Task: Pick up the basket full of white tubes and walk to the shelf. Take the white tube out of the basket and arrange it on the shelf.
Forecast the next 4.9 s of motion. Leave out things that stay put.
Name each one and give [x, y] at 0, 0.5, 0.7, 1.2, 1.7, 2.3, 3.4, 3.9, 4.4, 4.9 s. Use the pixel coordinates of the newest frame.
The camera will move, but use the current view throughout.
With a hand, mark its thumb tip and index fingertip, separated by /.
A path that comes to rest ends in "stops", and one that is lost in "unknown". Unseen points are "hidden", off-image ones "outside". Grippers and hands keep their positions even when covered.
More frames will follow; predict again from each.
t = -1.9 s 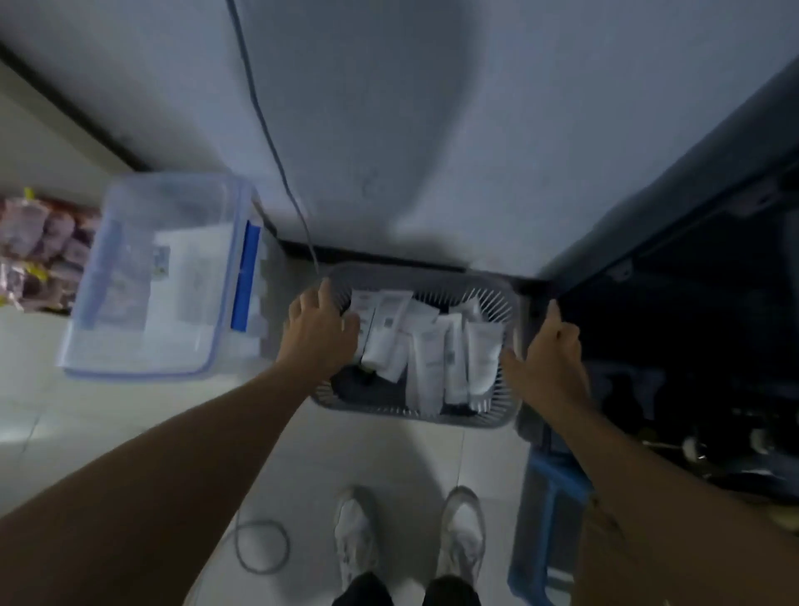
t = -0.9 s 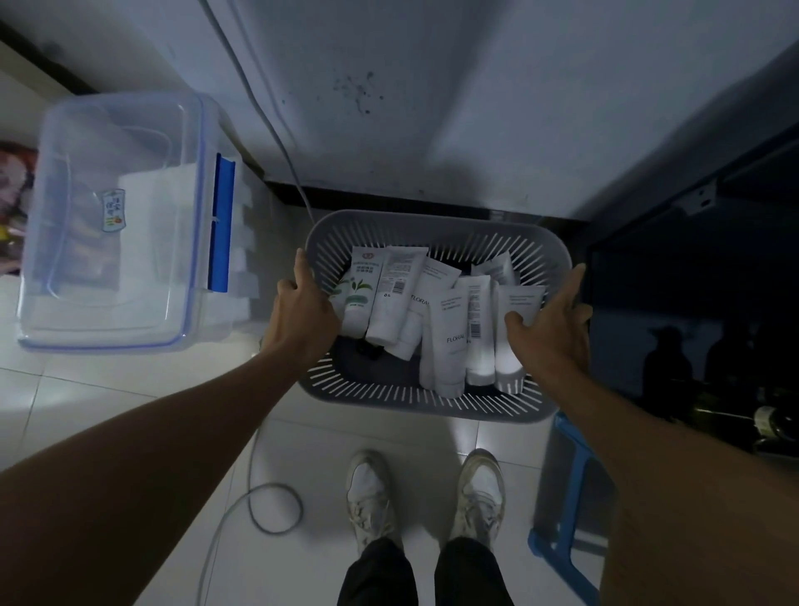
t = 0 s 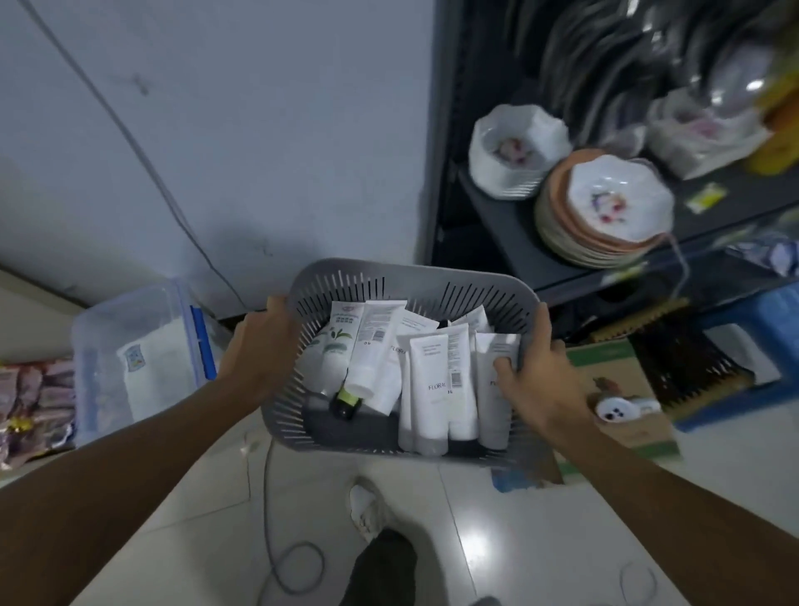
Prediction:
gray slotted plastic basket: [406, 365] [752, 579] outside outside outside outside outside stops
white Floral tube: [373, 347] [373, 347] [373, 347] [373, 347] [373, 347] [373, 347] outside outside outside outside
white Floral tube: [429, 392] [429, 392] [429, 392] [429, 392] [429, 392] [429, 392] outside outside outside outside
left hand: [290, 316]/[285, 319] [521, 408]/[509, 401] [667, 419]/[645, 411] outside outside outside outside outside outside outside
right hand: [501, 357]/[546, 301] outside outside outside outside outside outside outside outside outside

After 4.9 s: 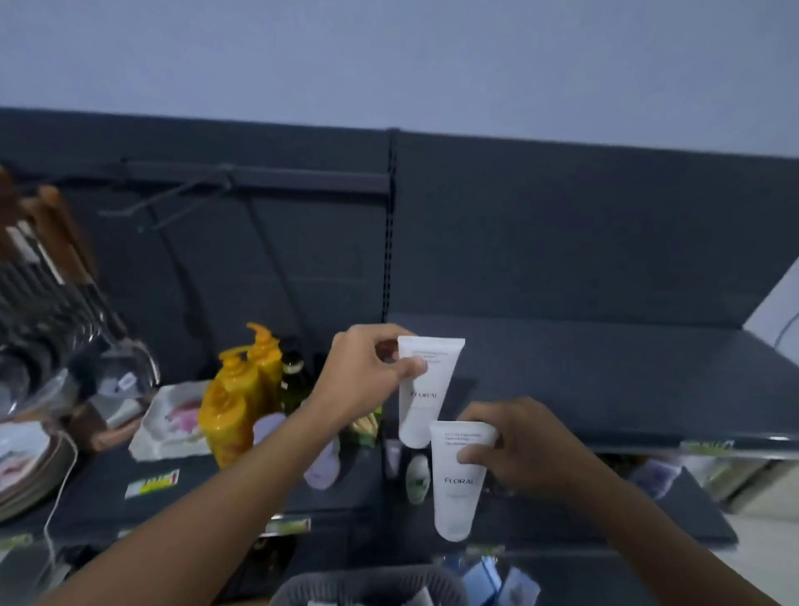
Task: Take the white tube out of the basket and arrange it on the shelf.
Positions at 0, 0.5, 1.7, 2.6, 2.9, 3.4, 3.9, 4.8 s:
white Floral tube: [424, 389] [440, 305] [433, 296] stops
white Floral tube: [458, 479] [460, 353] [439, 339] [439, 317] stops
white Floral tube: outside outside outside outside outside outside outside [426, 381]
white Floral tube: outside outside outside outside outside outside outside [484, 344]
left hand: [423, 365]/[422, 352] [449, 270]/[447, 261] [404, 297]/[407, 284] [378, 529]/[381, 511] outside/[368, 586] outside [356, 578]/[363, 570] [451, 329]/[447, 322]
right hand: [458, 454]/[461, 442] [477, 307]/[482, 301] [441, 296]/[446, 273] [404, 536]/[407, 506] outside outside [408, 560]/[419, 565] [486, 294]/[499, 300]

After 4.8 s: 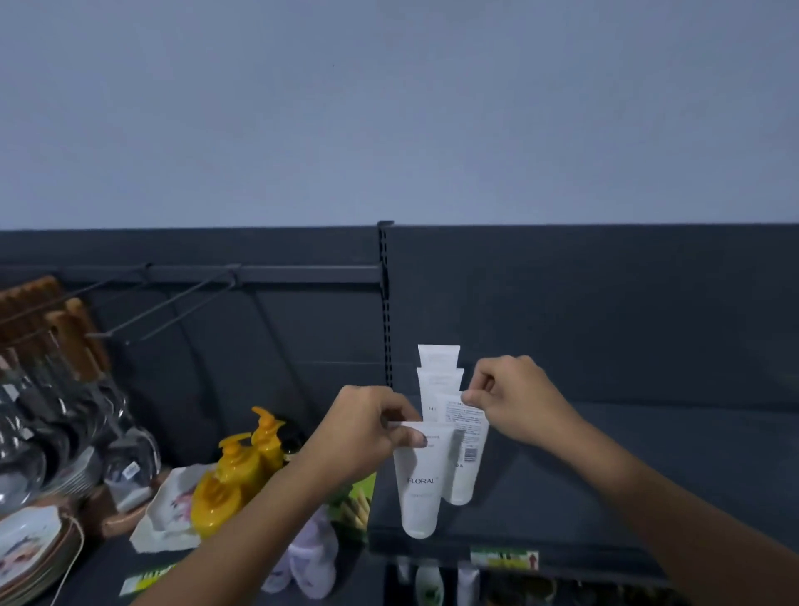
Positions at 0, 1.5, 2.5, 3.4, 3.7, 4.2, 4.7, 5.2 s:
white Floral tube: [422, 479] [442, 465] [443, 475] stops
white Floral tube: [466, 450] [443, 405] [454, 412] stops
white Floral tube: outside outside outside outside outside outside [460, 511] [508, 409]
white Floral tube: outside outside outside outside outside outside [555, 518] [550, 388]
left hand: [422, 437]/[418, 429] [440, 418]/[430, 400] outside outside outside [333, 599]/[327, 601] [463, 445]/[454, 441] [503, 364]/[502, 363]
right hand: [464, 394]/[477, 402] [435, 383]/[442, 377] outside outside outside [432, 605]/outside [541, 440]/[559, 447] [540, 345]/[554, 346]

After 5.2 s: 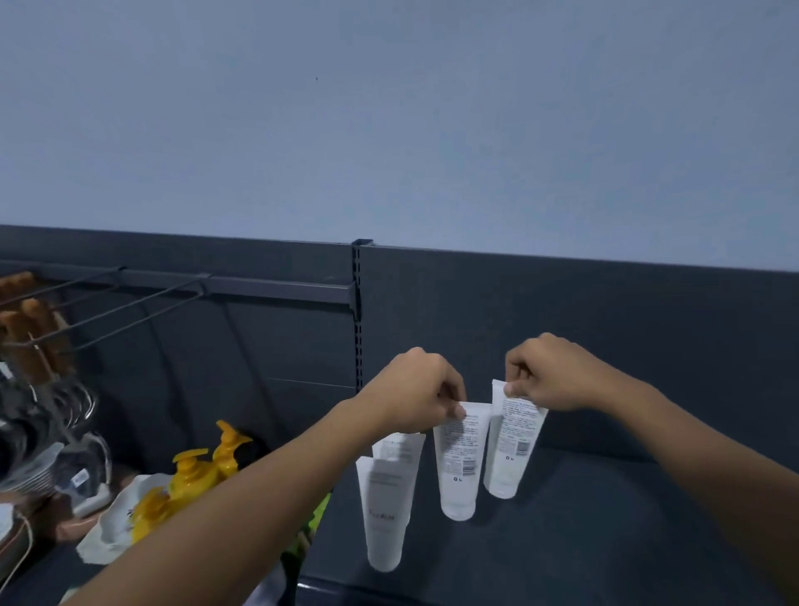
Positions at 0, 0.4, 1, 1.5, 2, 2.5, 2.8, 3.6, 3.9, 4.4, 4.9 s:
white Floral tube: [461, 460] [460, 450] [459, 462] [459, 464] [474, 435] stops
white Floral tube: [513, 440] [487, 416] [470, 408] [468, 408] [469, 403] stops
white Floral tube: hidden hidden hidden hidden hidden outside outside outside outside outside [414, 598]
left hand: [459, 408]/[459, 406] [462, 405]/[461, 402] [465, 412]/[465, 411] [459, 408]/[456, 404] [378, 436]/[381, 416] outside outside outside outside outside [439, 512]/[435, 505]
right hand: [505, 389]/[520, 393] [474, 382]/[485, 382] [453, 388]/[463, 389] [451, 385]/[461, 383] [408, 432]/[414, 419] outside outside outside outside outside outside

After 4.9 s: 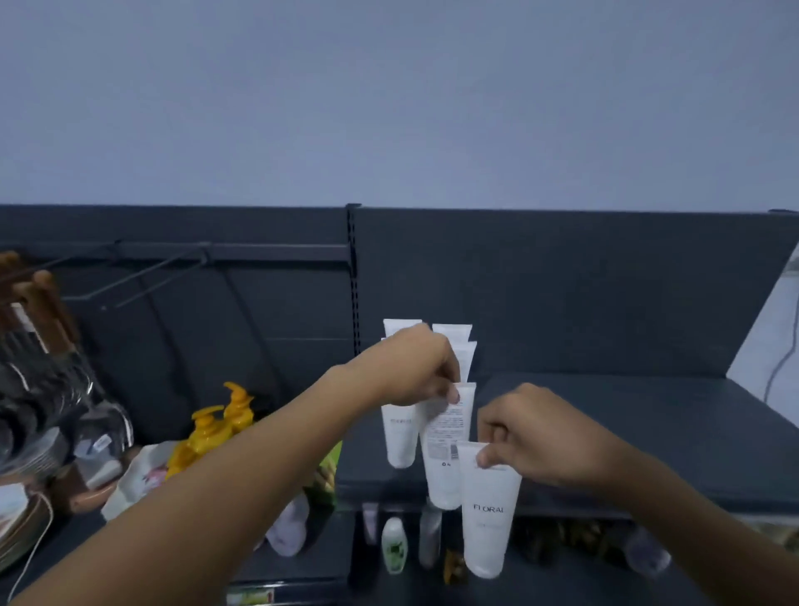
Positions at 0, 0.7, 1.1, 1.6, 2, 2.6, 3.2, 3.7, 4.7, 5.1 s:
white Floral tube: [446, 446] [454, 377] [445, 380] [446, 376] [449, 366] [462, 372] stops
white Floral tube: [488, 509] [485, 421] [474, 421] [465, 418] [462, 417] [467, 409] stops
white tube with green leaf print: outside outside outside outside outside outside outside outside outside [306, 603]
small white tube with barcode: hidden hidden hidden hidden hidden hidden outside outside outside [351, 603]
left hand: [456, 391]/[451, 388] [465, 354]/[470, 364] [460, 359]/[463, 365] [455, 352]/[463, 361] [452, 337]/[452, 346] [364, 437]/[362, 413] outside outside outside [321, 563]/[310, 562]
right hand: [477, 461]/[504, 453] [476, 381]/[481, 381] [467, 381]/[470, 382] [457, 379]/[464, 378] [451, 377]/[457, 377] [396, 443]/[398, 429] outside outside outside [356, 571]/[363, 559]

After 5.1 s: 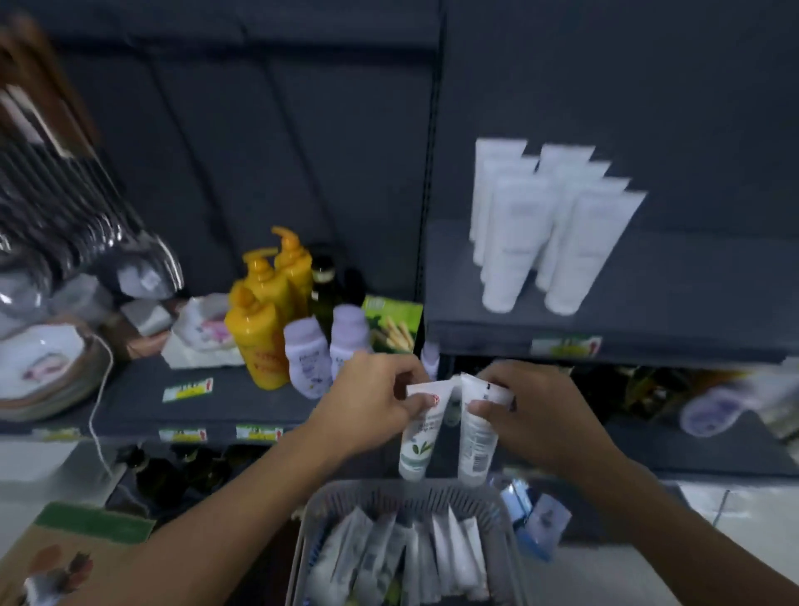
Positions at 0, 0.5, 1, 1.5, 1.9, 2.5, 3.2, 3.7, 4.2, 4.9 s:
white tube with green leaf print: [422, 430] [731, 259] outside [702, 191] [654, 207] [644, 211] [626, 218] [626, 218] hidden hidden
small white tube with barcode: [479, 430] [761, 271] outside [696, 172] [644, 174] [632, 171] [617, 172] [617, 172] hidden hidden
left hand: [435, 394]/[422, 392] [655, 222]/[644, 221] [777, 156]/[773, 156] [670, 160]/[668, 164] [632, 179]/[632, 178] [638, 174]/[637, 174] [619, 113]/[599, 122] [478, 244]/[464, 232] [372, 492]/[374, 476] [353, 537]/[351, 515]
right hand: [473, 403]/[480, 392] [713, 233]/[716, 221] outside [670, 164]/[680, 153] [621, 182]/[631, 171] [609, 184]/[611, 172] [634, 126]/[633, 115] [517, 227]/[514, 203] [392, 483]/[390, 462] [372, 540]/[383, 526]

